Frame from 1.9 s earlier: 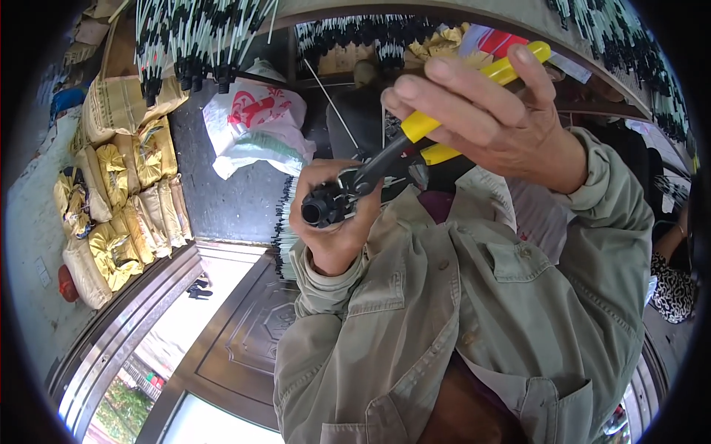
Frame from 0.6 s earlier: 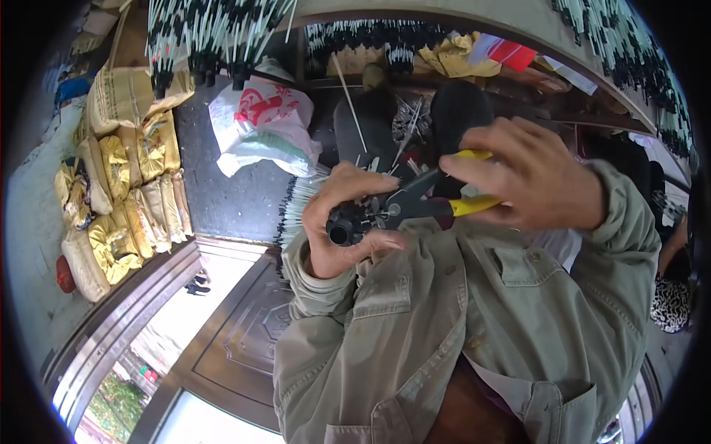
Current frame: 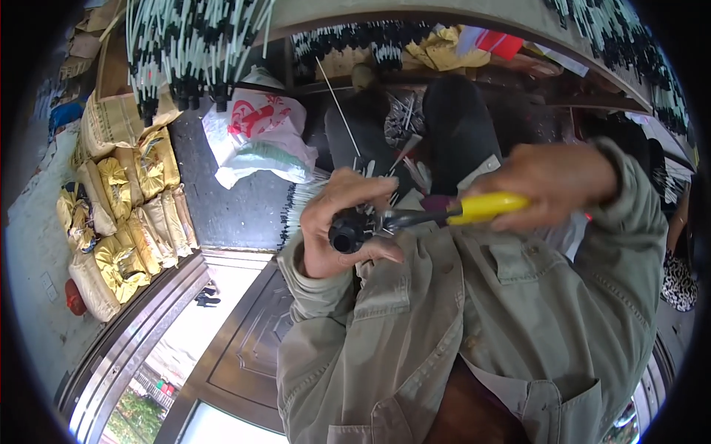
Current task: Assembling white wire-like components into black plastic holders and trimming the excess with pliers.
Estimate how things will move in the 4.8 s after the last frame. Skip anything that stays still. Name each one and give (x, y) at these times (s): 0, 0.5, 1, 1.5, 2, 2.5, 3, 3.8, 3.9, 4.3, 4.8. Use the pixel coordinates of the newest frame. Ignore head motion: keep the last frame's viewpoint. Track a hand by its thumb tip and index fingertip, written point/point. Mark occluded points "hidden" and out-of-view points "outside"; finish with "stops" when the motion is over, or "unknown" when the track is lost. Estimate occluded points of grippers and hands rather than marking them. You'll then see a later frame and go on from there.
yellow-handled pliers: (450, 211) (435, 168) (439, 165) (424, 185) (463, 151) (485, 153) outside outside stops
bundle of white ribs with black holder: (358, 225) (354, 214) (355, 206) (331, 215) (351, 209) (389, 176) (343, 195) (359, 256) (364, 253) (367, 217) (377, 240)
left hand: (405, 266)/(388, 191) (416, 235)/(373, 175) (414, 218)/(376, 174) (397, 233)/(360, 189) (362, 245)/(351, 163) (443, 211)/(400, 145) (376, 185)/(281, 151) (302, 220)/(317, 190) (307, 219)/(323, 182) (335, 223)/(332, 183) (370, 254)/(364, 227)
right hand: (507, 242)/(462, 199) (495, 157)/(453, 129) (485, 162)/(484, 138) (454, 205)/(449, 180) (507, 178)/(490, 145) (517, 192)/(517, 164) outside (351, 276)/(315, 235) (366, 284)/(324, 237) (369, 194)/(363, 191) (381, 243)/(385, 225)

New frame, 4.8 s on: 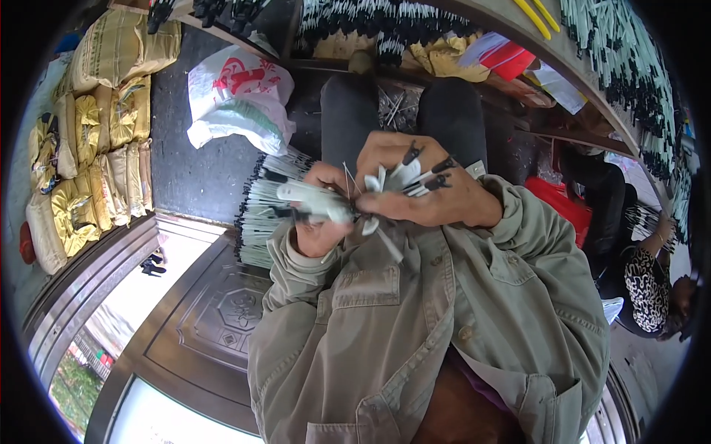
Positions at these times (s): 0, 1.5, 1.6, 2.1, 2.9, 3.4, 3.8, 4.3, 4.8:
bundle of white ribs with black holder: (362, 202) (356, 238) (358, 235) (356, 221) (364, 177) (358, 147) (365, 140) (363, 164) (386, 185)
left hand: (353, 216)/(346, 190) (349, 254)/(342, 234) (352, 245)/(343, 232) (337, 210)/(345, 215) (346, 192)/(344, 162) (352, 168)/(357, 139) (355, 157)/(362, 131) (356, 180)/(362, 150) (383, 185)/(386, 154)
right hand: (369, 203)/(375, 185) (377, 223)/(361, 214) (376, 222)/(364, 211) (369, 225)/(373, 196) (423, 141)/(393, 102) outside outside unknown

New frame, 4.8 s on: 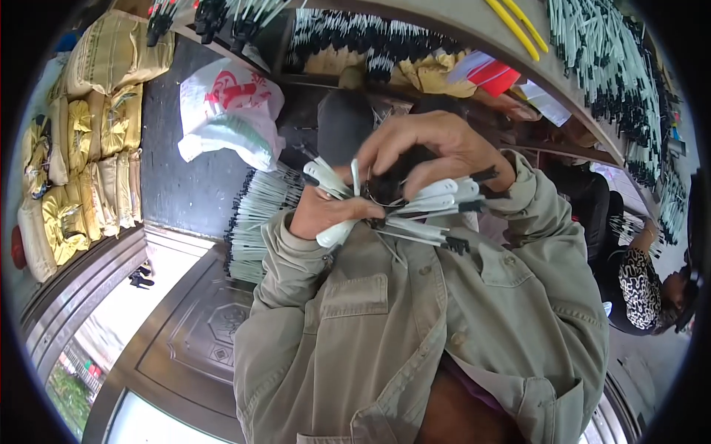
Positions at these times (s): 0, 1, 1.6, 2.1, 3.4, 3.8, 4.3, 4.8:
bundle of white ribs with black holder: (380, 211) (391, 217) (382, 217) (379, 222) (371, 218) (371, 220) (376, 252) (378, 256)
black plastic holder: (389, 183) (389, 199) (380, 200) (384, 209) (375, 201) (379, 208) (388, 244) (389, 250)
left hand: (376, 209)/(379, 179) (390, 216)/(375, 189) (388, 224)/(366, 198) (381, 230)/(366, 209) (369, 223)/(357, 193) (373, 231)/(360, 197) (358, 242)/(359, 239) (369, 264)/(358, 246)
right hand: (408, 186)/(389, 156) (397, 221)/(393, 160) (391, 208)/(381, 187) (397, 205)/(382, 200) (386, 223)/(387, 170) (391, 228)/(389, 190) (402, 265)/(392, 226) (406, 270)/(394, 236)

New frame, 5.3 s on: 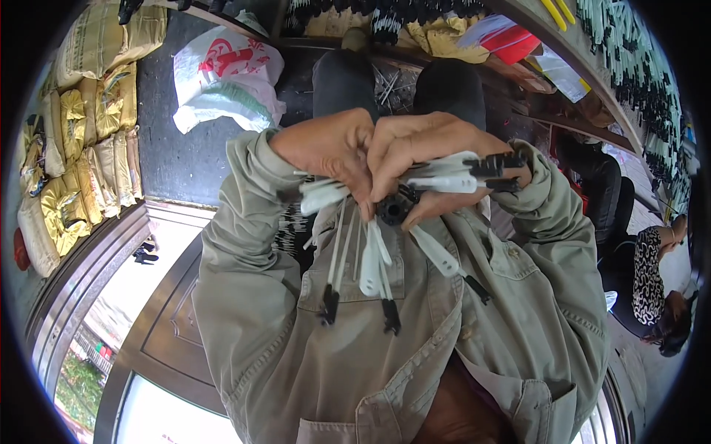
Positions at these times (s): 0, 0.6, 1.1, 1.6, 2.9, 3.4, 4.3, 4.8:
yellow-handled pliers: (557, 12) (557, 12) (557, 12) (557, 12) (557, 12) (557, 12) (557, 12) (522, 56)
bundle of white ribs with black holder: (383, 216) (362, 124) (394, 148) (394, 161) (391, 217) (397, 206) (382, 176) (368, 195)
black plastic holder: (393, 208) (360, 129) (398, 151) (395, 163) (386, 209) (396, 198) (378, 174) (363, 190)
left hand: (377, 202)/(378, 188) (361, 154)/(333, 104) (386, 162)/(376, 135) (414, 184)/(382, 148) (415, 226)/(400, 184) (420, 219)/(402, 173) (404, 170)/(393, 157) (402, 192)/(393, 169)
right hand: (406, 227)/(387, 186) (369, 145)/(374, 109) (422, 179)/(403, 138) (416, 181)/(418, 140) (406, 204)/(408, 196) (411, 199)/(408, 188) (426, 140)/(431, 139) outside

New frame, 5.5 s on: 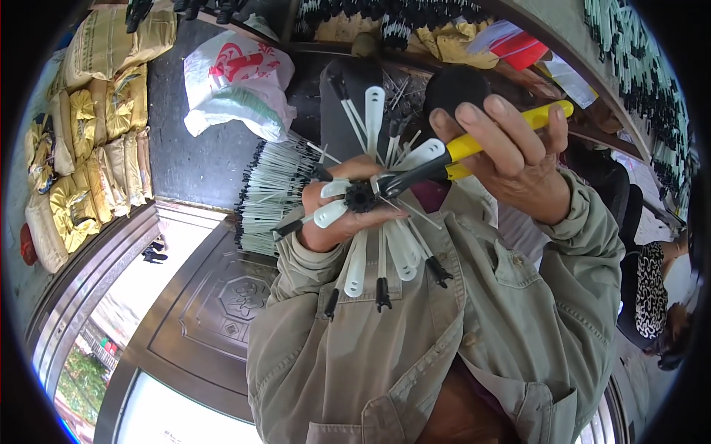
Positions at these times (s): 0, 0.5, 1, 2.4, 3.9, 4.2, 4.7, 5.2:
yellow-handled pliers: (455, 155) (479, 163) (490, 170) (470, 156) (464, 195) (456, 196) (458, 201) (448, 179)
bundle of white ribs with black holder: (367, 204) (379, 205) (383, 213) (390, 200) (360, 210) (362, 211) (351, 213) (368, 203)
black plastic holder: (360, 196) (374, 199) (382, 204) (384, 192) (363, 202) (364, 204) (355, 203) (367, 198)
left hand: (404, 218)/(386, 177) (417, 221)/(400, 186) (417, 208)/(402, 191) (412, 194)/(409, 173) (401, 246)/(403, 181) (396, 244)/(402, 174) (388, 247)/(393, 181) (415, 231)/(395, 170)
right hand: (450, 124)/(449, 122) (422, 193)/(428, 169) (422, 203)/(423, 180) (459, 138)/(459, 136) (486, 240)/(465, 174) (481, 200)/(452, 203) (495, 229)/(443, 196) (484, 188)/(465, 157)

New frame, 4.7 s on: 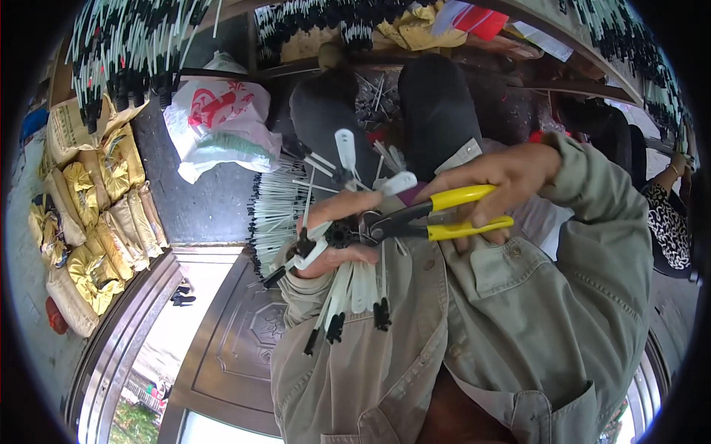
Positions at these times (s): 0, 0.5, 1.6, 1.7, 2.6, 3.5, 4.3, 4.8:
yellow-handled pliers: (431, 218) (421, 193) (424, 220) (437, 210) (410, 72) outside stops
bundle of white ribs with black holder: (347, 235) (360, 222) (364, 211) (370, 215) (244, 192) (127, 4) stops
black plastic holder: (340, 233) (348, 227) (347, 228) (355, 231) hidden hidden hidden hidden
white rib with black tip: hidden hidden hidden hidden hidden hidden outside (360, 35)
white rib with black tip: hidden hidden hidden hidden hidden hidden outside (386, 1)
left hand: (380, 267)/(372, 204) (401, 249)/(369, 194) (373, 275)/(376, 209) (384, 261)/(380, 209) (217, 221)/(205, 199) unknown
right hand: (479, 233)/(424, 206) (466, 187)/(436, 164) (460, 241)/(466, 231) (475, 233)/(472, 209) (440, 97)/(436, 55) unknown

